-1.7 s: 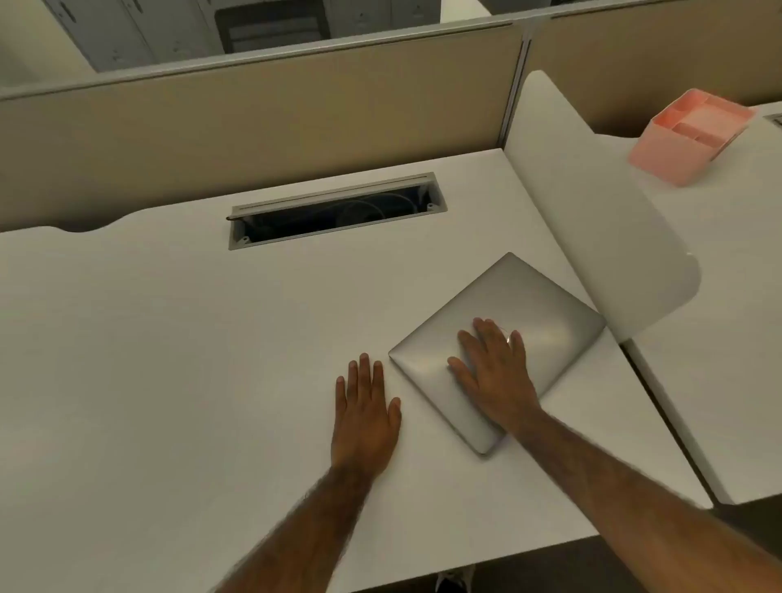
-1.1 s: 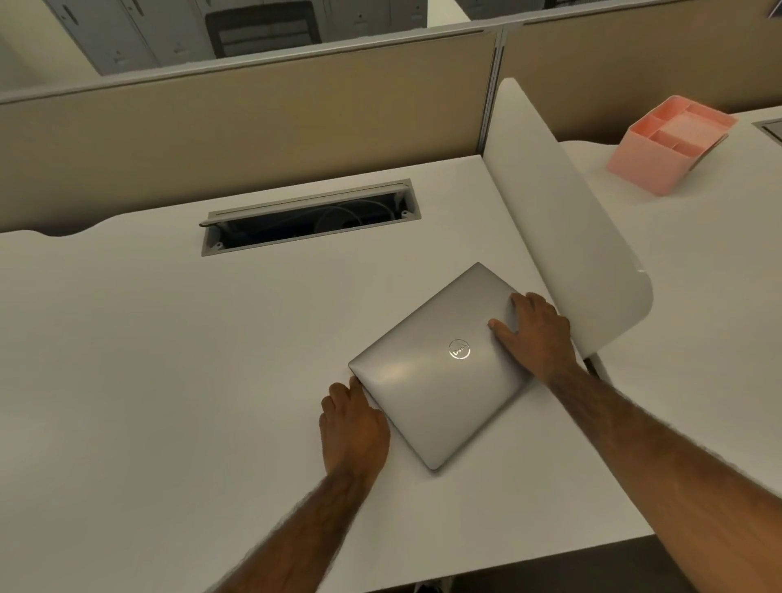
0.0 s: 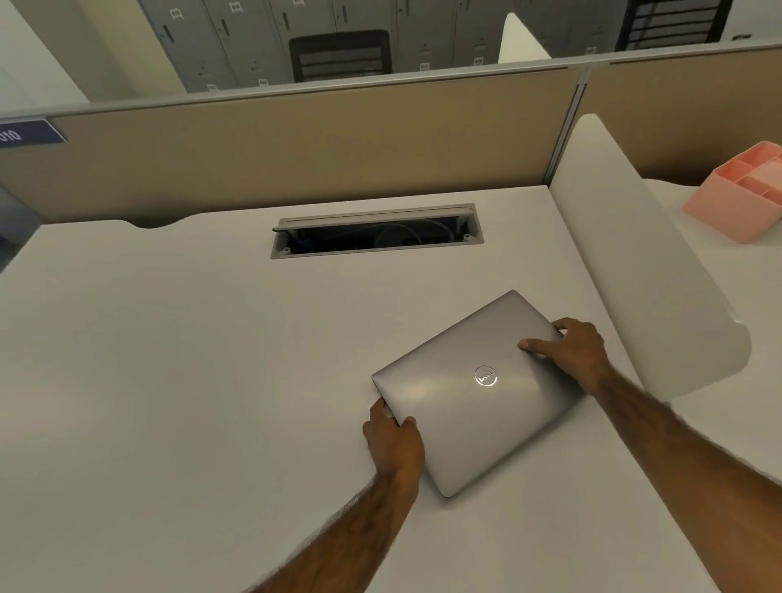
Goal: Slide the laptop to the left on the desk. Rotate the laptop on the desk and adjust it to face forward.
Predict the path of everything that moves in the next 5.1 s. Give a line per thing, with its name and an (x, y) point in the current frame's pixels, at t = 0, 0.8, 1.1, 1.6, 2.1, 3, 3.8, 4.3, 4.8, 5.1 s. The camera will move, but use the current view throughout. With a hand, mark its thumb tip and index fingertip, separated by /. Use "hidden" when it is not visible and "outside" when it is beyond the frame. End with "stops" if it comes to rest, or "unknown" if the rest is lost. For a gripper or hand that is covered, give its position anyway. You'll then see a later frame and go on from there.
silver Dell laptop: (484, 380) (352, 354) (314, 346) (306, 345) (308, 345) (307, 345) (300, 348) (288, 350) (295, 353) (297, 355)
left hand: (410, 424)/(391, 398) (278, 391)/(270, 372) (242, 380)/(234, 363) (235, 379)/(225, 366) (242, 375)/(224, 375) (289, 315)/(285, 304) (276, 322)/(268, 315) (255, 344)/(244, 336) (260, 356)/(250, 348) (260, 360)/(253, 353)
right hand: (516, 343)/(543, 336) (387, 316)/(426, 312) (351, 309)/(389, 308) (343, 309)/(379, 302) (346, 309)/(380, 298) (324, 360)/(371, 361) (313, 357)/(367, 342) (307, 346)/(344, 321) (310, 346)/(347, 317) (314, 348)/(352, 319)

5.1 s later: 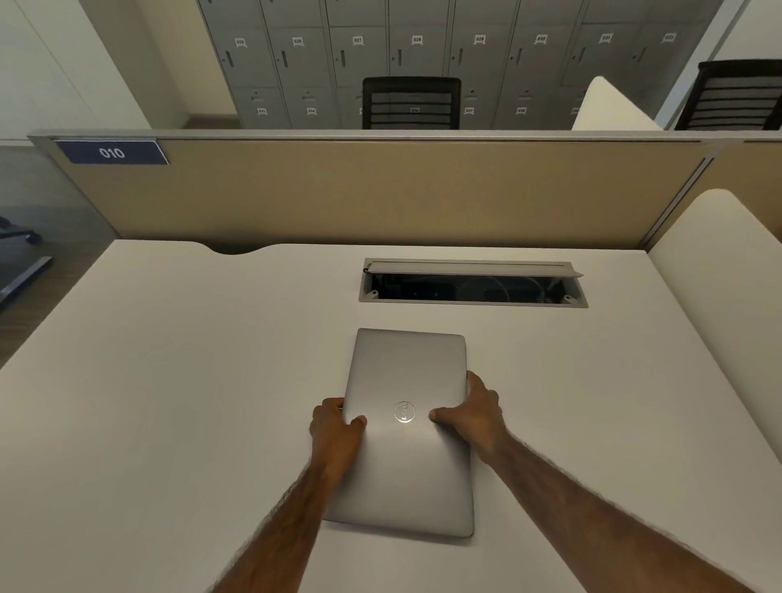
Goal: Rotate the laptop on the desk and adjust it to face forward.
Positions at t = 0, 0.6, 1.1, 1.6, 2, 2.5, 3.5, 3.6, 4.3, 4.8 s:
left hand: (363, 421)/(349, 409) (363, 418)/(348, 397) (363, 436)/(338, 423) (370, 456)/(341, 457) (383, 477)/(354, 468) (382, 486)/(356, 475) (333, 394)/(323, 385) (336, 384)/(324, 376) (334, 370)/(332, 366) (334, 384)/(329, 378)
right hand: (427, 415)/(458, 381) (428, 404)/(449, 397) (418, 388)/(429, 379) (398, 381)/(412, 359) (394, 383)/(405, 361) (393, 380)/(402, 358) (506, 433)/(524, 438) (500, 434)/(517, 445) (447, 467)/(493, 456) (467, 432)/(513, 415)

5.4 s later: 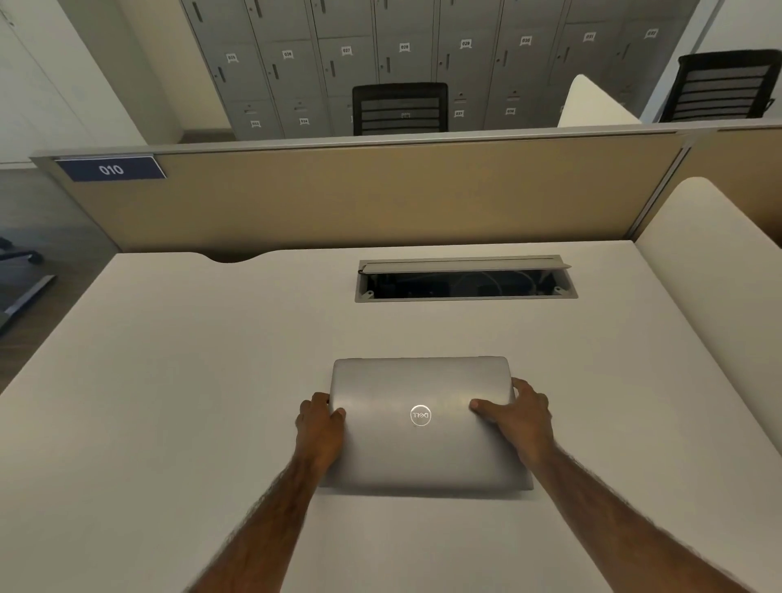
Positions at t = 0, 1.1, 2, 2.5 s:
left hand: (336, 411)/(331, 406) (344, 412)/(336, 405) (360, 430)/(333, 402) (402, 445)/(386, 401)
right hand: (469, 401)/(503, 383) (475, 401)/(504, 385) (484, 411)/(514, 390) (456, 441)/(474, 411)

